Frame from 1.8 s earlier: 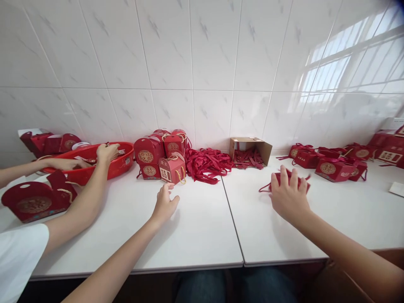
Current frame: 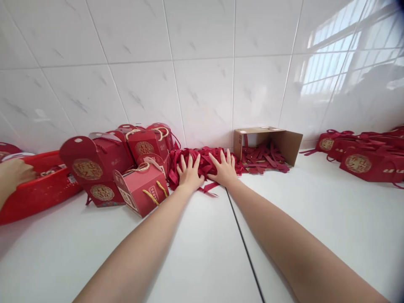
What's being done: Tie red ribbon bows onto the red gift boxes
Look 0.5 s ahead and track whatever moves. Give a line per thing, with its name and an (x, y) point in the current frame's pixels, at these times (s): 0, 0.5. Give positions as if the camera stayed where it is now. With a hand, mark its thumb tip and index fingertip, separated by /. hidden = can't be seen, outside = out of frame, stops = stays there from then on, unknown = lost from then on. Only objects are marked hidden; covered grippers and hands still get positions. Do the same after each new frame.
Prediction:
left hand: (202, 176)/(199, 157) (204, 176)/(202, 177)
right hand: (208, 175)/(211, 156) (213, 173)/(212, 173)

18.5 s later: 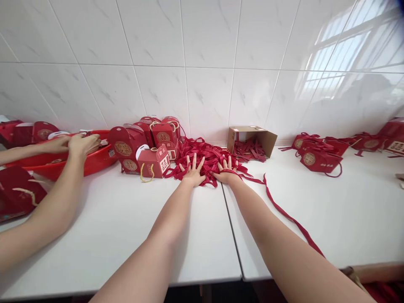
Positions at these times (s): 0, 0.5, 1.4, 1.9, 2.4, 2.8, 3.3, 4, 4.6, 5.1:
pile of red ribbons: (203, 160) (203, 156) (202, 162) (204, 159) (204, 149) (200, 151) (200, 147) (196, 156) stops
long red ribbon: (287, 216) (287, 216) (297, 220) (257, 217) (257, 217) (262, 226) (217, 218) (240, 215) (245, 207) (272, 222)
left hand: (205, 177)/(204, 158) (203, 166)/(199, 160) (198, 183)/(197, 169) (222, 186)/(222, 185) (202, 151)/(198, 149) (175, 195)/(176, 195) (207, 150)/(204, 149) (226, 200)/(212, 208) (172, 185)/(166, 192) (161, 160)/(159, 157)
right hand: (210, 172)/(217, 162) (209, 165)/(212, 164) (275, 200)/(276, 203) (236, 181)/(240, 182) (232, 196)/(224, 194) (244, 229)/(234, 226) (240, 229)/(227, 220) (227, 207)/(229, 205) (271, 211)/(263, 210) unknown

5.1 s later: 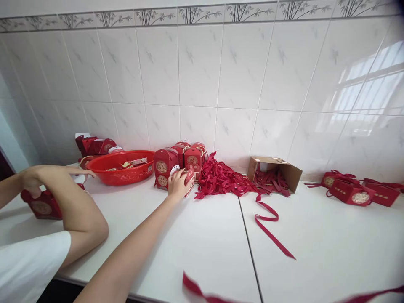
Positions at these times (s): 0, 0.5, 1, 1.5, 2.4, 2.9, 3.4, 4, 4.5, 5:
long red ribbon: (301, 262) outside (277, 287) (253, 284) (261, 284) (255, 265) (281, 282) (268, 270) (268, 273) (244, 241)
red gift box with gold rope handles: (183, 180) (204, 224) (213, 241) (221, 243) (228, 246) (233, 252) (233, 258) (238, 273) (239, 276) (243, 271)
left hand: (191, 179)/(190, 176) (204, 225)/(205, 223) (208, 212)/(216, 209) (221, 251)/(230, 233) (238, 258)/(253, 237) (236, 242)/(237, 206) (230, 225)/(223, 212) (224, 233)/(216, 217) (223, 228)/(222, 246) (200, 231)/(200, 228)

